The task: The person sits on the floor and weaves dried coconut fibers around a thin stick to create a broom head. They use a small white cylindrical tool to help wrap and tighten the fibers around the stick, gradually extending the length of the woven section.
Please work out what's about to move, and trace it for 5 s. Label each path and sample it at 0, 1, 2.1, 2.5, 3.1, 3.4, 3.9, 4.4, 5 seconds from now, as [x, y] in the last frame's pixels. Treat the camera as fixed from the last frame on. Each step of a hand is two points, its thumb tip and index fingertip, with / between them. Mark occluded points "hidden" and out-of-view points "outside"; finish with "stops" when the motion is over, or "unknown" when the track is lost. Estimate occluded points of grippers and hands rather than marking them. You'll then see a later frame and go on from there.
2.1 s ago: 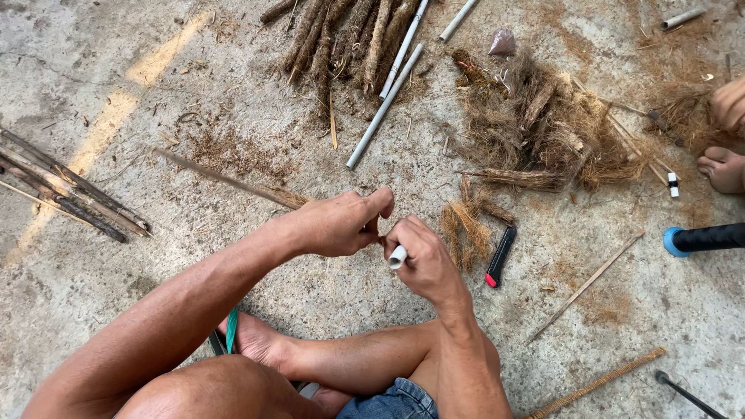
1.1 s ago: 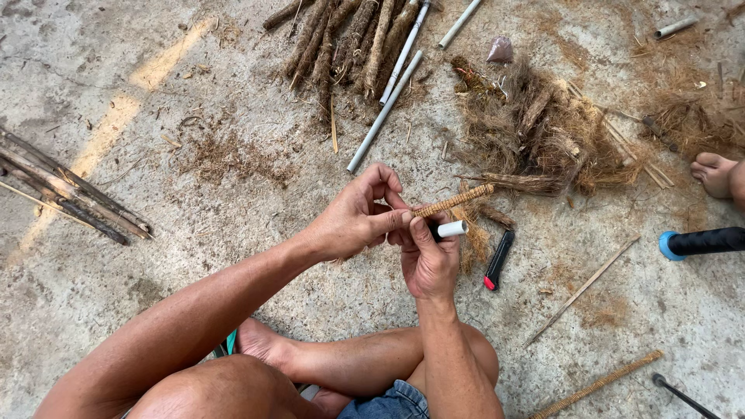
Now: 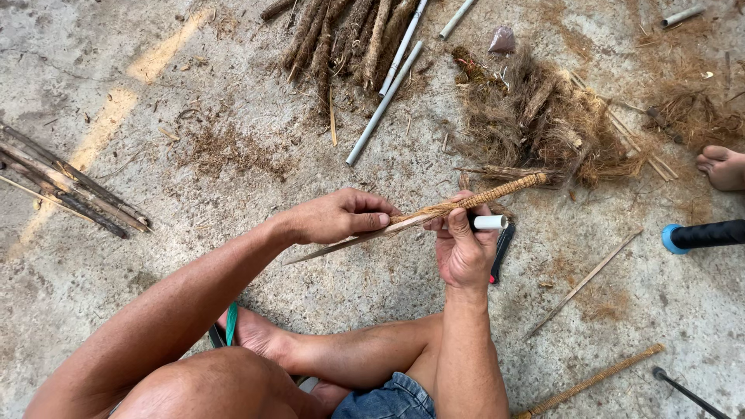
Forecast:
left hand: [386, 222]/[397, 223] [382, 219]/[383, 218] [374, 228]/[375, 222] [372, 229]/[380, 223] [381, 215]/[383, 222] [383, 221]/[391, 226] [394, 225]/[377, 252] [391, 226]/[379, 244] [380, 188]/[395, 183]

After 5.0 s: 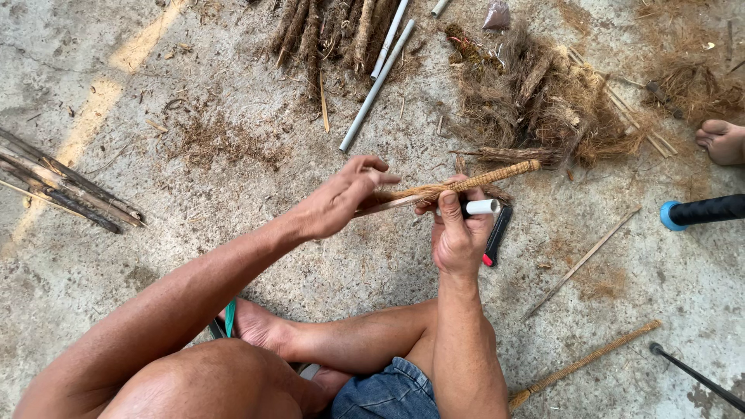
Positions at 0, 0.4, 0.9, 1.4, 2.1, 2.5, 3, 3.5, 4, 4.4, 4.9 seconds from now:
thin stick wrapped with coconut fiber: [417, 196] [410, 202] [400, 207] [400, 208] [392, 215] [394, 207] [399, 206] [397, 201] [399, 208] [399, 210] [393, 211]
short white tube with black thread: [476, 208] [469, 210] [454, 213] [454, 214] [449, 215] [449, 213] [451, 209] [453, 209] [453, 215] [451, 215] [450, 210]
left hand: [372, 174]/[389, 170] [400, 189]/[397, 210] [397, 169]/[413, 185] [408, 200]/[404, 212] [403, 205]/[408, 230] [396, 181]/[405, 227] [405, 201]/[409, 224] [409, 202]/[408, 217] [394, 183]/[401, 228] [408, 205]/[411, 228] [403, 201]/[404, 230]
right hand: [448, 196]/[446, 182] [443, 201]/[441, 186] [425, 205]/[418, 195] [424, 206]/[420, 194] [418, 207]/[414, 196] [418, 203]/[413, 191] [424, 203]/[422, 187] [427, 205]/[438, 185] [427, 208]/[417, 195] [424, 208]/[416, 196] [424, 210]/[423, 184]

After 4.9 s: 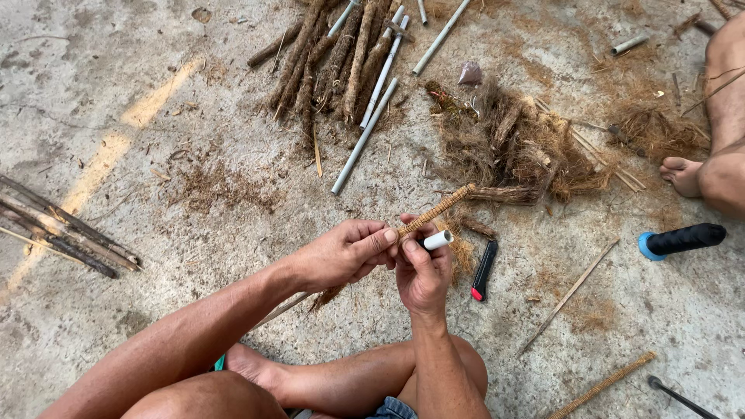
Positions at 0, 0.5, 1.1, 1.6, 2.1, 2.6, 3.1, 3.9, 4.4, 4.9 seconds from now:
left hand: [391, 235]/[393, 262] [385, 232]/[390, 239] [394, 257]/[384, 230] [373, 246]/[375, 228] [377, 244]/[376, 230] [385, 244]/[383, 241] [383, 240]/[382, 241] [385, 238]/[377, 243] [382, 236]/[379, 236] [383, 237]/[391, 223]
right hand: [411, 242]/[408, 219] [408, 240]/[400, 229] [402, 236]/[396, 227] [394, 237]/[387, 226] [399, 233]/[390, 226] [401, 233]/[392, 224] [402, 233]/[395, 224] stops

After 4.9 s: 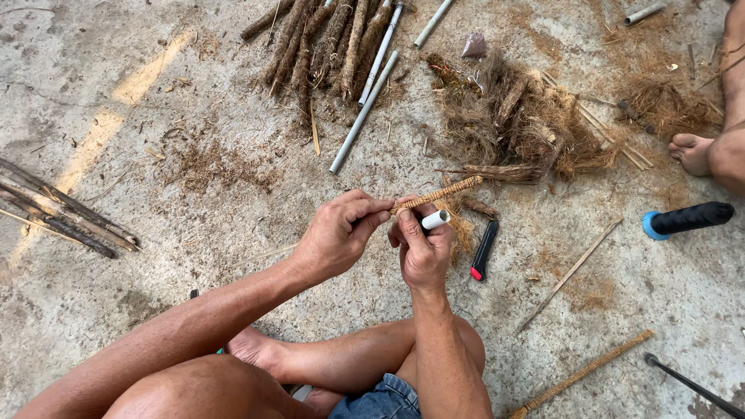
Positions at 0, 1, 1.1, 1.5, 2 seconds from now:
thin stick wrapped with coconut fiber: [372, 216] [371, 218] [369, 216] [355, 211] [315, 205]
short white tube with black thread: [432, 221] [427, 226] [428, 223] [408, 243] [370, 263]
left hand: [383, 218]/[391, 203] [385, 213]/[384, 220] [383, 211]/[382, 216] [373, 203]/[375, 207] [358, 194]/[351, 195]
right hand: [406, 213]/[398, 207] [399, 215]/[393, 204] [402, 218]/[409, 196] [384, 225]/[394, 243] [360, 243]/[372, 256]

